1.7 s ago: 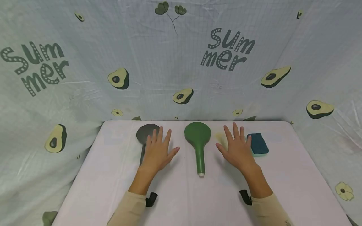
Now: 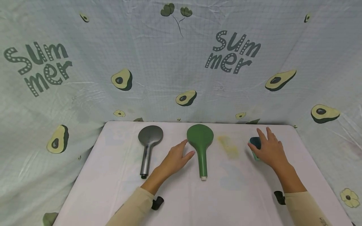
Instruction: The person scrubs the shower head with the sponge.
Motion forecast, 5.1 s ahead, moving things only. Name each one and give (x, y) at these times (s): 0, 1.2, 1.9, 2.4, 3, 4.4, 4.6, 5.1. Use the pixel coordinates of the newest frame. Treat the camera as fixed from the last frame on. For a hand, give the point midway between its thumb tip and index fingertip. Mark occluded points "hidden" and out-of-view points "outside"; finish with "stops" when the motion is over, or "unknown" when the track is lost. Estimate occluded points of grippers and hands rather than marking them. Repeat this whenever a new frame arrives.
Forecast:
green shower head: (201, 145) (201, 145) (201, 145) (200, 145) (200, 146) (198, 138) (199, 136) (199, 132)
blue and mint sponge: (257, 146) (257, 146) (258, 147) (257, 146) (256, 147) (257, 146) (257, 144) (252, 135)
left hand: (189, 146) (195, 148) (200, 152) (200, 153) (201, 155) (199, 151) stops
right hand: (251, 137) (251, 143) (252, 144) (252, 144) (251, 144) (254, 144) (256, 143) (246, 134)

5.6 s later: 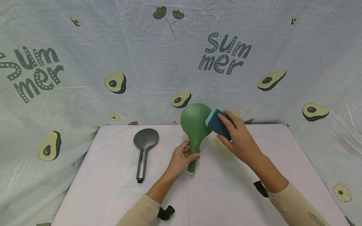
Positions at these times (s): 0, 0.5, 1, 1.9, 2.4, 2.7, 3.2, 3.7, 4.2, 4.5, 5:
green shower head: (196, 131) (196, 127) (197, 131) (196, 127) (197, 113) (197, 126) (194, 130) (195, 115) (197, 128) (195, 129) (192, 113)
blue and mint sponge: (219, 124) (198, 127) (196, 119) (199, 108) (190, 127) (203, 100) (194, 117) (191, 128) (204, 103) (198, 114) (193, 124)
left hand: (196, 150) (196, 144) (196, 141) (193, 141) (193, 141) (192, 141) (192, 141) (191, 141) (192, 143) (192, 143) (190, 141)
right hand: (216, 127) (195, 132) (193, 125) (196, 115) (189, 131) (199, 107) (192, 123) (188, 134) (200, 108) (195, 120) (190, 131)

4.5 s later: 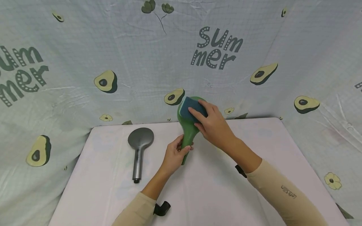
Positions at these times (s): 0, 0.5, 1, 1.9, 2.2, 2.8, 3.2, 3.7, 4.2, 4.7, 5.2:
green shower head: (189, 126) (186, 110) (188, 123) (185, 122) (185, 122) (179, 115) (183, 123) (189, 123) (190, 114) (195, 114) (196, 129)
blue and mint sponge: (192, 110) (187, 121) (205, 98) (198, 108) (207, 100) (189, 129) (201, 109) (204, 102) (189, 127) (188, 127) (205, 99)
left hand: (188, 140) (185, 138) (186, 139) (183, 137) (182, 138) (179, 135) (183, 138) (186, 140) (188, 141) (193, 144) (193, 146)
right hand: (189, 117) (184, 128) (201, 103) (195, 114) (204, 103) (187, 135) (198, 116) (202, 107) (187, 135) (188, 134) (201, 106)

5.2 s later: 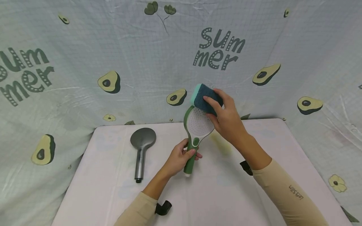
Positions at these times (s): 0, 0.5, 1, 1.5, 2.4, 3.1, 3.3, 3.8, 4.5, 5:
green shower head: (197, 129) (195, 131) (193, 118) (197, 124) (194, 108) (196, 118) (192, 116) (191, 108) (192, 116) (188, 113)
blue and mint sponge: (206, 99) (197, 114) (192, 131) (205, 101) (192, 119) (210, 95) (202, 114) (199, 123) (215, 90) (206, 106)
left hand: (195, 146) (194, 146) (191, 141) (195, 140) (191, 133) (193, 131) (192, 129) stops
right hand: (203, 107) (196, 121) (190, 137) (201, 109) (190, 126) (205, 102) (199, 119) (196, 130) (210, 96) (203, 113)

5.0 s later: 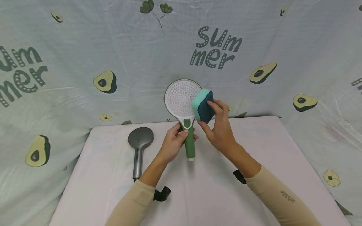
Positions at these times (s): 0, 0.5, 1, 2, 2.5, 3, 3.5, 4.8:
green shower head: (186, 112) (187, 112) (183, 109) (186, 114) (181, 112) (190, 120) (196, 125) (197, 121)
blue and mint sponge: (204, 105) (201, 117) (201, 111) (214, 86) (210, 107) (218, 97) (215, 94) (221, 95)
right hand: (201, 112) (200, 125) (199, 119) (216, 89) (210, 108) (220, 97) (214, 100) (217, 103)

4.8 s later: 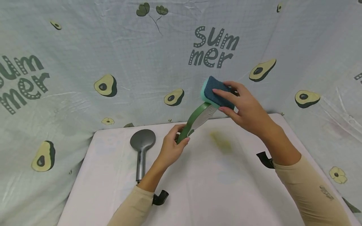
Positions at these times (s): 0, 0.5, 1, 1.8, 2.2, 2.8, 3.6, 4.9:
green shower head: (196, 121) (191, 125) (189, 127) (191, 123) (189, 122) (182, 124) (186, 121) (185, 117)
blue and mint sponge: (218, 94) (201, 112) (196, 117) (202, 107) (207, 108) (225, 107) (210, 117) (195, 142)
left hand: (187, 132) (187, 131) (187, 130) (185, 131) (186, 128) (176, 125) (180, 121) (178, 117)
right hand: (214, 102) (196, 122) (193, 125) (197, 117) (204, 118) (222, 116) (205, 125) (192, 151)

